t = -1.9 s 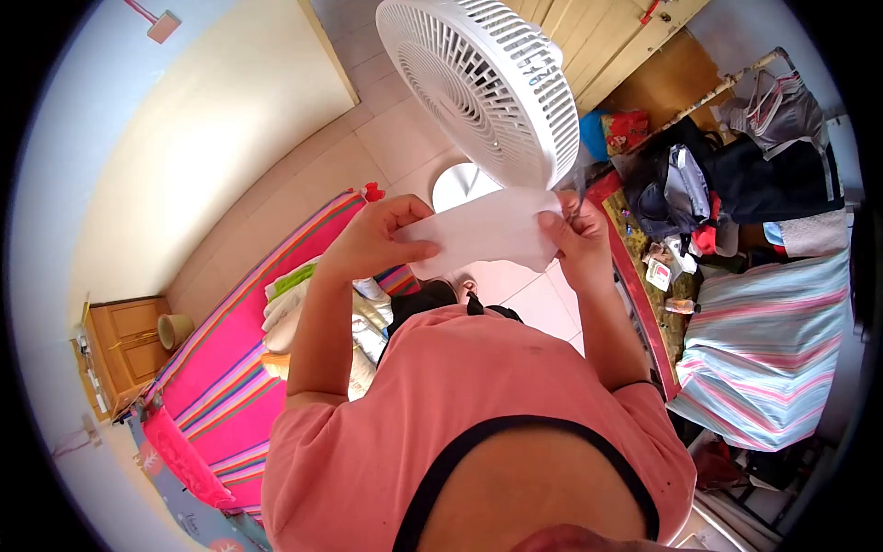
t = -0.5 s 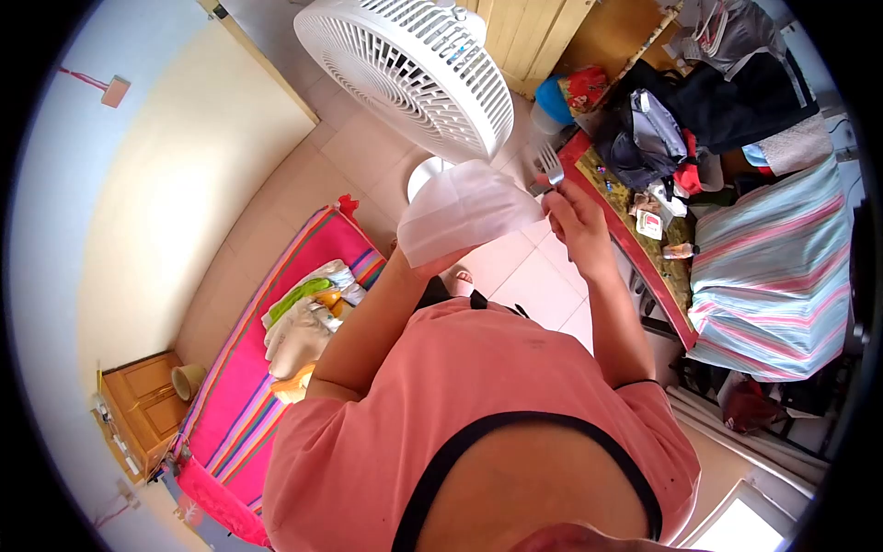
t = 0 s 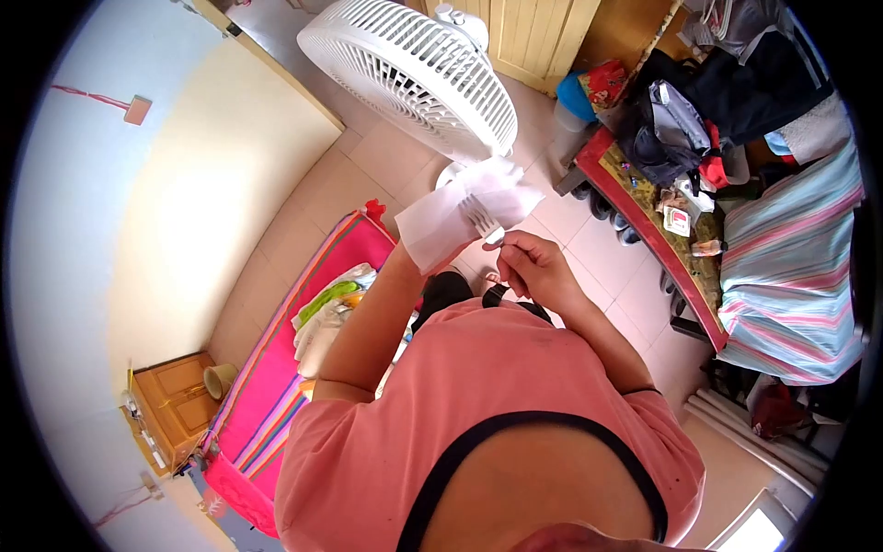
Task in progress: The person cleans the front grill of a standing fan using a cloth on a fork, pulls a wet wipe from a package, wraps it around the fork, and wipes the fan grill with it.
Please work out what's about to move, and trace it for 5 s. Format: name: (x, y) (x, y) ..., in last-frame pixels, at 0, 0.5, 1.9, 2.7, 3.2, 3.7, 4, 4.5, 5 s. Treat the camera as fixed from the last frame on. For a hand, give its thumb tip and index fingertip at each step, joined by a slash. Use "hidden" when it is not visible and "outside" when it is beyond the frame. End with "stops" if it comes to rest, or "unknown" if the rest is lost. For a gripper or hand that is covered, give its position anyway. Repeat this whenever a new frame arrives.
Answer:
white wet wipe: (458, 211) (509, 224) (480, 246) (480, 246) (469, 253) (512, 245) (562, 225) (593, 236) (533, 209)
metal fork: (497, 240) hidden (533, 209) (542, 268) (532, 264) (526, 260) (573, 246) (630, 261) (561, 256)
left hand: (477, 208)/(501, 177) (485, 222)/(516, 201) (458, 181)/(467, 187) (486, 256)/(481, 258) (465, 258)/(462, 260) (499, 241)/(496, 240) (551, 215)/(552, 215) (573, 219)/(590, 225) (533, 212)/(549, 199)
right hand: (504, 250)/(488, 251) (517, 240)/(505, 244) (545, 222)/(537, 215) (545, 265)/(539, 263) (534, 261)/(528, 260) (522, 255)/(521, 255) (578, 242)/(559, 243) (616, 243)/(610, 245) (559, 251)/(546, 211)

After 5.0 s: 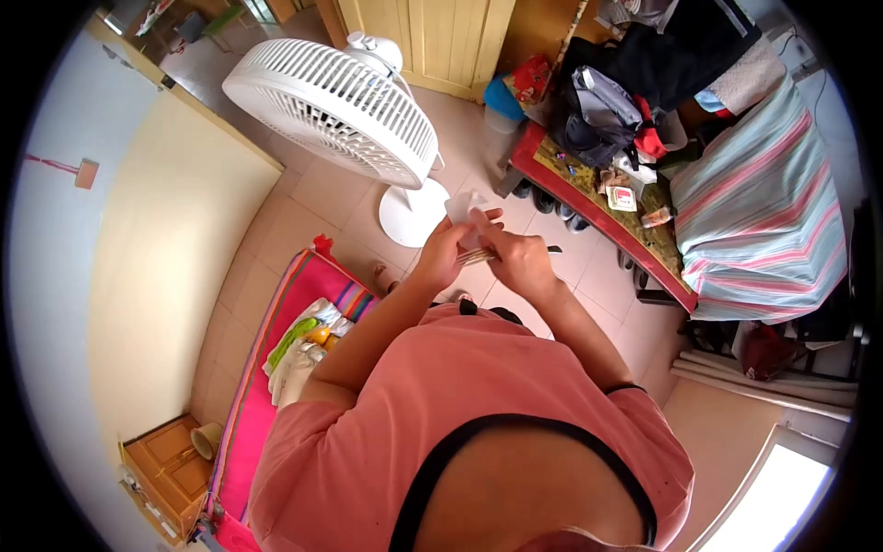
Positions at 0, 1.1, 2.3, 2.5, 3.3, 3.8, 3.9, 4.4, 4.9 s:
white wet wipe: (465, 214) (467, 220) (468, 251) (464, 235) (463, 230) (473, 246) (468, 248) (459, 255) (471, 249)
metal fork: (499, 254) (506, 287) hidden hidden (499, 268) hidden hidden hidden hidden
left hand: (465, 217)/(479, 202) (422, 197)/(455, 185) (460, 215)/(465, 225) (443, 181)/(482, 185) (453, 220)/(461, 208) (477, 250)/(473, 223) (472, 249)/(466, 222) (462, 236)/(456, 220) (456, 233)/(462, 217)
right hand: (498, 250)/(476, 213) (554, 224)/(504, 227) (544, 244)/(535, 222) (479, 257)/(480, 256) (509, 264)/(497, 290) (486, 246)/(486, 252) (481, 242)/(483, 250) (475, 252)/(481, 263) (489, 246)/(487, 257)

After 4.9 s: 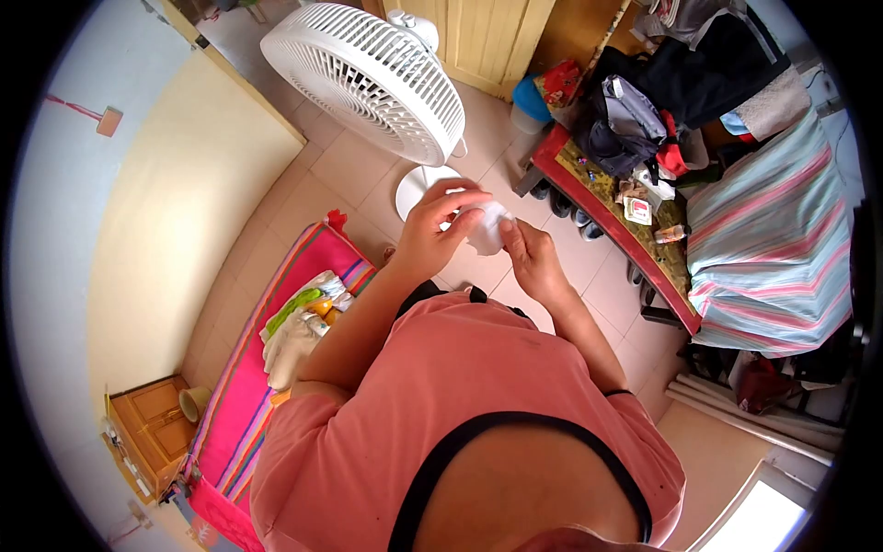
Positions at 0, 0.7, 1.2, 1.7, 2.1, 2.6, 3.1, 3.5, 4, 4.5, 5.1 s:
white wet wipe: (487, 226) (485, 222) (486, 209) (482, 235) (457, 221) (481, 207) (480, 227) (464, 204) (463, 197) (455, 209) (449, 211)
metal fork: hidden (517, 265) (517, 255) (519, 267) (508, 238) (510, 237) (514, 273) (491, 223) (493, 236) (472, 232) (457, 239)
left hand: (474, 205)/(482, 190) (472, 199)/(478, 179) (478, 204)/(473, 197) (489, 208)/(496, 203) (446, 182)/(455, 182) (469, 188)/(472, 189) (478, 191)/(489, 176) (456, 187)/(450, 193) (455, 176)/(461, 177) (454, 190)/(452, 194) (446, 195)/(448, 191)
right hand: (505, 225)/(501, 237) (506, 211)/(489, 186) (498, 204)/(489, 204) (507, 214)/(489, 243) (516, 234)/(493, 213) (506, 217)/(494, 207) (507, 221)/(482, 223) (485, 209)/(483, 222) (491, 199)/(484, 208) (463, 198)/(455, 189) (467, 212)/(453, 223)

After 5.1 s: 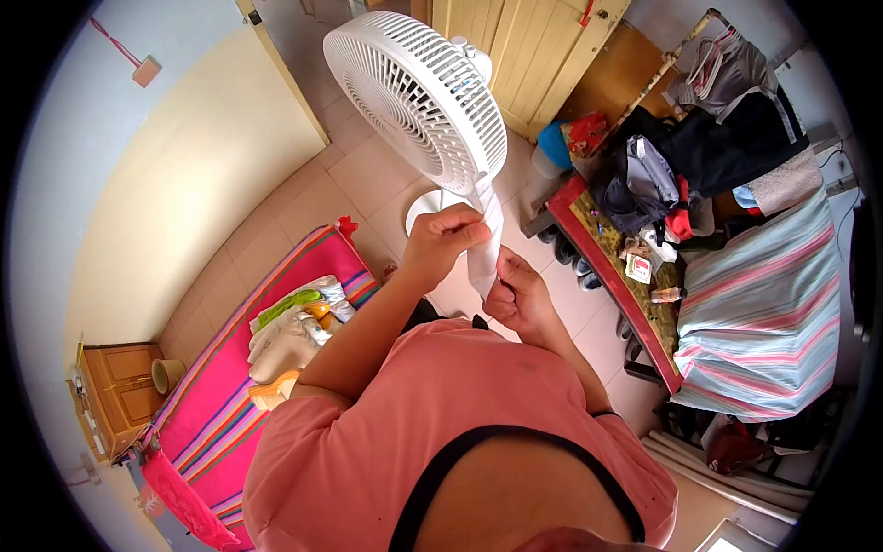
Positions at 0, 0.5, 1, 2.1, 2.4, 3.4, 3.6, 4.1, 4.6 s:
white wet wipe: (484, 246) (470, 246) (438, 202) (398, 109) (397, 109) (405, 120) (404, 118) stops
metal fork: (487, 273) (483, 265) (446, 232) (378, 159) (385, 151) (395, 167) (395, 162) (387, 162) (388, 155)
left hand: (485, 230)/(485, 226) (467, 230)/(460, 234) (432, 210)/(461, 213) (388, 118)/(399, 144) (384, 119)/(395, 140) (395, 127)/(409, 149) (400, 121)/(409, 143) (392, 122)/(404, 146) (396, 114)/(407, 141)
right hand: (501, 250)/(486, 258) (504, 237)/(482, 231) (457, 218)/(441, 248) (437, 128)/(460, 63) (436, 125)/(459, 61) (438, 131)/(463, 67) stops

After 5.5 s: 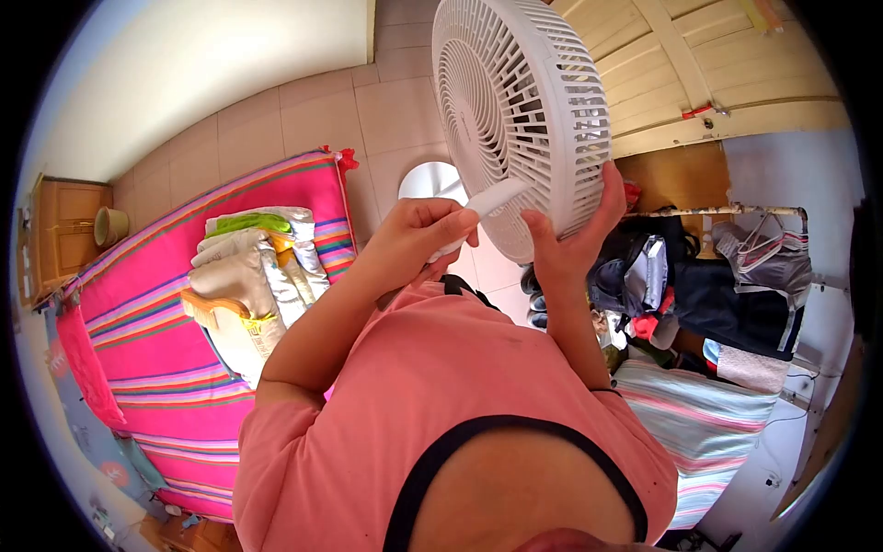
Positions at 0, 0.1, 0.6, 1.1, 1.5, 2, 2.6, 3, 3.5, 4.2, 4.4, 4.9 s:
white wet wipe: (493, 199) (503, 200) (518, 182) (517, 199) (509, 177) (497, 213) (461, 185) (462, 179) (396, 160) (365, 173) (366, 165) (375, 158)
metal fork: (444, 248) (454, 250) (470, 228) (471, 249) (463, 222) (452, 258) (453, 239) (452, 226) (378, 206) (336, 201) (331, 201) (349, 200)
left hand: (472, 212)/(469, 246) (490, 209)/(481, 246) (503, 184)/(500, 219) (508, 206)/(504, 246) (491, 181)/(488, 216) (480, 222)/(478, 256) (449, 198)/(475, 197) (453, 215)/(461, 203) (369, 173)/(395, 175) (336, 165)/(358, 165) (329, 166)/(354, 164) (345, 179)/(359, 173)
right hand: (517, 210)/(610, 166) (514, 215)/(608, 168) (512, 217)/(609, 169) (510, 221)/(608, 169) (508, 220)/(608, 168) (514, 217)/(612, 164) (449, 261)/(488, 218) (471, 240)/(468, 229) (387, 201)/(394, 190) (396, 160)/(379, 168) (405, 150)/(386, 164) (405, 145)/(388, 145)

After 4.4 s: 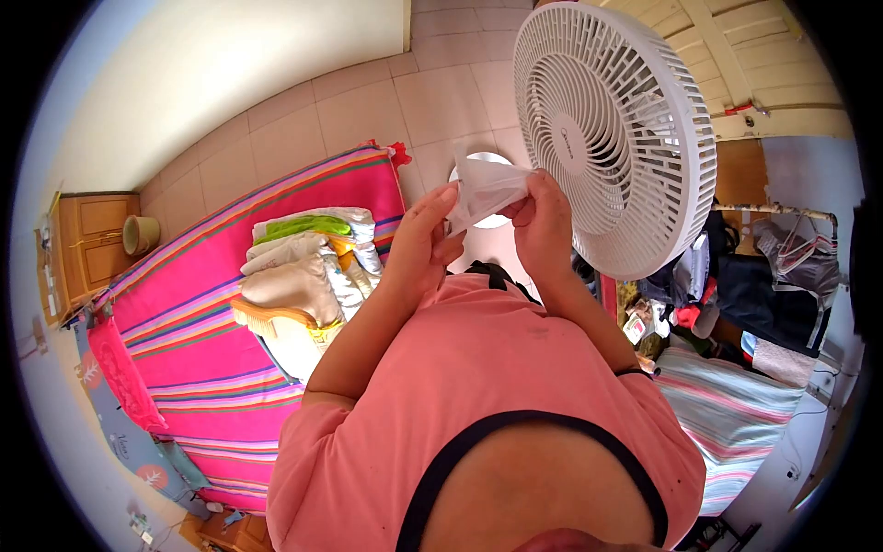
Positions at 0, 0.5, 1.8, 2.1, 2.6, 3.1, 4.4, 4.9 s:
white wet wipe: (486, 189) (495, 182) (505, 209) (506, 235) (525, 265) (605, 279) (602, 230) (623, 228)
metal fork: (448, 226) (461, 222) (465, 226) (473, 232) (505, 266) (571, 288) (557, 261) (583, 253)
left hand: (448, 190)/(469, 185) (458, 201)/(467, 193) (482, 215)/(468, 175) (487, 229)/(490, 197) (521, 250)/(524, 252) (593, 284)/(582, 303) (594, 232)/(585, 256) (623, 218)/(612, 242)
right hand: (528, 177)/(506, 189) (537, 176)/(518, 174) (497, 235)/(515, 172) (504, 246)/(503, 223) (540, 272)/(550, 259) (608, 334)/(662, 265) (629, 242)/(719, 194) (622, 252)/(713, 196)

